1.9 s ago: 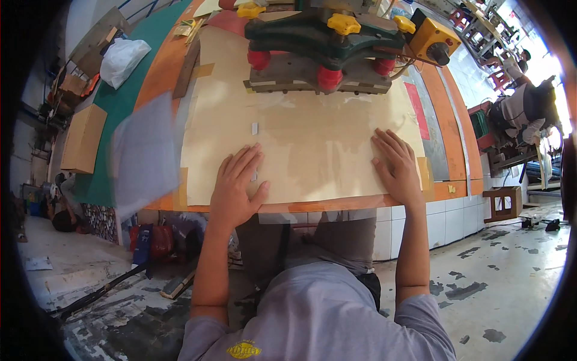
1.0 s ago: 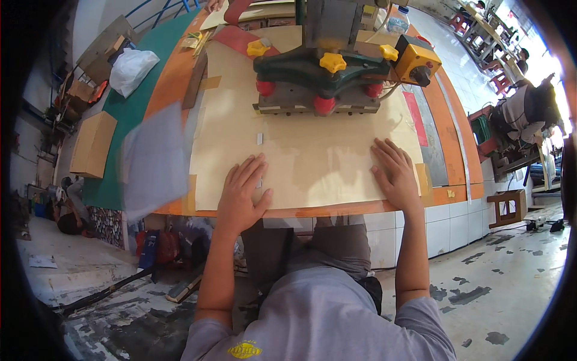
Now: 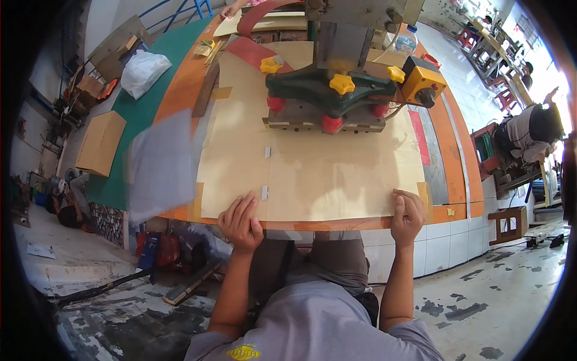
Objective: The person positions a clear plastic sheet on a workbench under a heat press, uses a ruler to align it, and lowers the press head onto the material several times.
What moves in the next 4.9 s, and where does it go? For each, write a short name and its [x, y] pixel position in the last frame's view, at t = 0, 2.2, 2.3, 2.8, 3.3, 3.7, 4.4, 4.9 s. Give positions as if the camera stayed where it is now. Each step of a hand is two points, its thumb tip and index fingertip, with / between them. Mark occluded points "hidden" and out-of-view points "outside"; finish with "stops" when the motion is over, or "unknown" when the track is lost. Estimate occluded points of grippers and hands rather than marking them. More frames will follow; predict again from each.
left hand: [254, 214]/[254, 197] [302, 168]/[303, 137] [301, 168]/[300, 140] [299, 167]/[300, 142] [299, 163]/[297, 136] [297, 158]/[297, 132] stops
right hand: [400, 195]/[397, 194] [348, 163]/[347, 140] [345, 166]/[347, 140] [345, 167]/[347, 139] [347, 160]/[348, 134] [347, 154]/[349, 128] stops

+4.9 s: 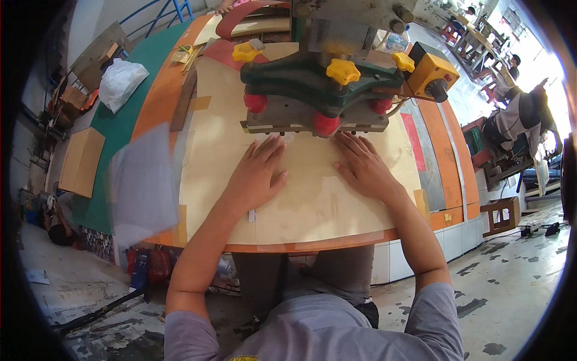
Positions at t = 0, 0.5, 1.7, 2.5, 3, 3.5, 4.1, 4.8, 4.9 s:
clear plastic sheet: [314, 188] [313, 188] [314, 190] [314, 190] [314, 190] [316, 187] [357, 252] hidden hidden
clear plastic strip: hidden hidden hidden hidden hidden hidden [328, 191] [320, 206] [321, 207]
left hand: [283, 171]/[282, 142] [283, 174]/[280, 148] [222, 246]/[204, 227] [223, 247]/[204, 228] [222, 247]/[203, 228] [223, 245]/[206, 227] [277, 235]/[270, 215] [331, 260]/[327, 229] [330, 259]/[326, 229]
right hand: [338, 163]/[337, 136] [339, 163]/[337, 136] [409, 226]/[410, 204] [409, 228]/[409, 205] [356, 239]/[371, 214] [345, 237]/[337, 224] [400, 269]/[396, 266] [457, 165]/[462, 162] [459, 168]/[463, 166]

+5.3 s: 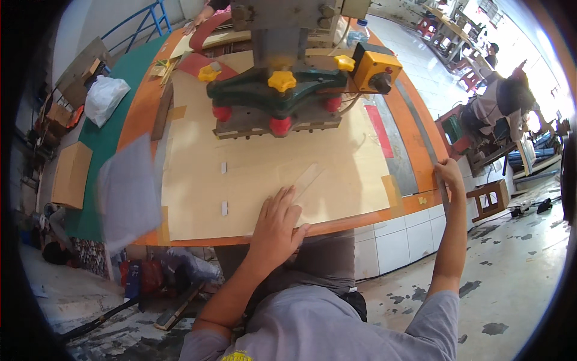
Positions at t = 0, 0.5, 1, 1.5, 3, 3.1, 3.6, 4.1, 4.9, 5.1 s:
steel ruler: [435, 158] [430, 182] [363, 211] [362, 210] [359, 216] stops
right hand: [437, 166]/[437, 164] [450, 244]/[448, 249] [428, 224]/[432, 226] [433, 217]/[437, 218] [433, 227]/[436, 227] stops

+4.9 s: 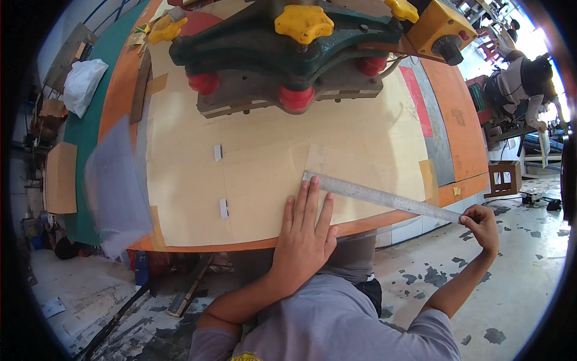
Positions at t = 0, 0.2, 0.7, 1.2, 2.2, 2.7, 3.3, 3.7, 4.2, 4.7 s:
steel ruler: [387, 199] [387, 199] [386, 196] [422, 181] [384, 224] [382, 224] [381, 225] stops
clear plastic strip: hidden hidden [311, 186] [312, 158] [301, 178] stops
right hand: [461, 216]/[464, 217] [461, 216]/[465, 217] [461, 215]/[464, 216] [479, 220]/[481, 221] [462, 227]/[466, 226] [462, 224]/[466, 223] [460, 225]/[464, 224] stops

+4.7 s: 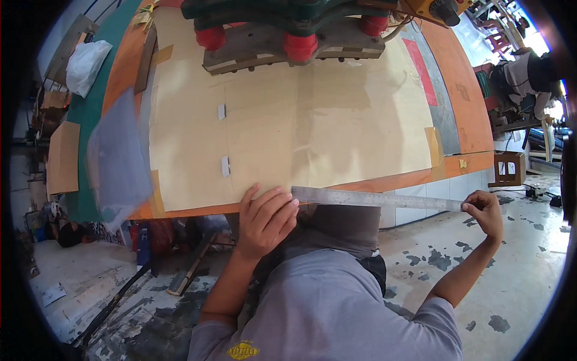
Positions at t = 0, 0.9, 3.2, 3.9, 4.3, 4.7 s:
steel ruler: [382, 200] [396, 202] [376, 214] [376, 213] [420, 175] [466, 88]
left hand: [293, 207]/[294, 202] [294, 203]/[292, 193] [296, 208]/[287, 178] [296, 207]/[287, 178] [291, 203]/[285, 177] [289, 197]/[284, 172]
right hand: [464, 205]/[467, 204] [472, 214]/[475, 213] [459, 214]/[462, 212] [458, 213]/[462, 212] [479, 211]/[480, 211] [480, 143]/[483, 140]

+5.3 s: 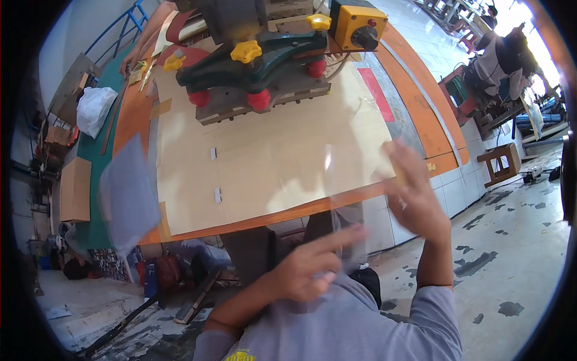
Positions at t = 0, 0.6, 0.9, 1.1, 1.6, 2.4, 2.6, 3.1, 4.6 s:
clear plastic strip: [344, 191] [399, 212] [407, 216] [411, 217] hidden hidden hidden hidden hidden
clear plastic sheet: hidden hidden [131, 196] [129, 192] [130, 190] [284, 195] [281, 175] stops
left hand: [328, 269]/[332, 267] [196, 223]/[193, 213] [149, 220]/[139, 210] [151, 217]/[139, 204] [139, 211]/[138, 203] [300, 253]/[289, 216] [283, 219]/[272, 187] [278, 205]/[262, 173] [235, 206]/[229, 179]
right hand: [394, 186]/[385, 167] [408, 232]/[410, 231] [385, 234]/[386, 231] [408, 232]/[412, 226] [379, 227]/[381, 225] [346, 207]/[341, 200] [357, 183]/[365, 165] [346, 169]/[345, 149] unknown

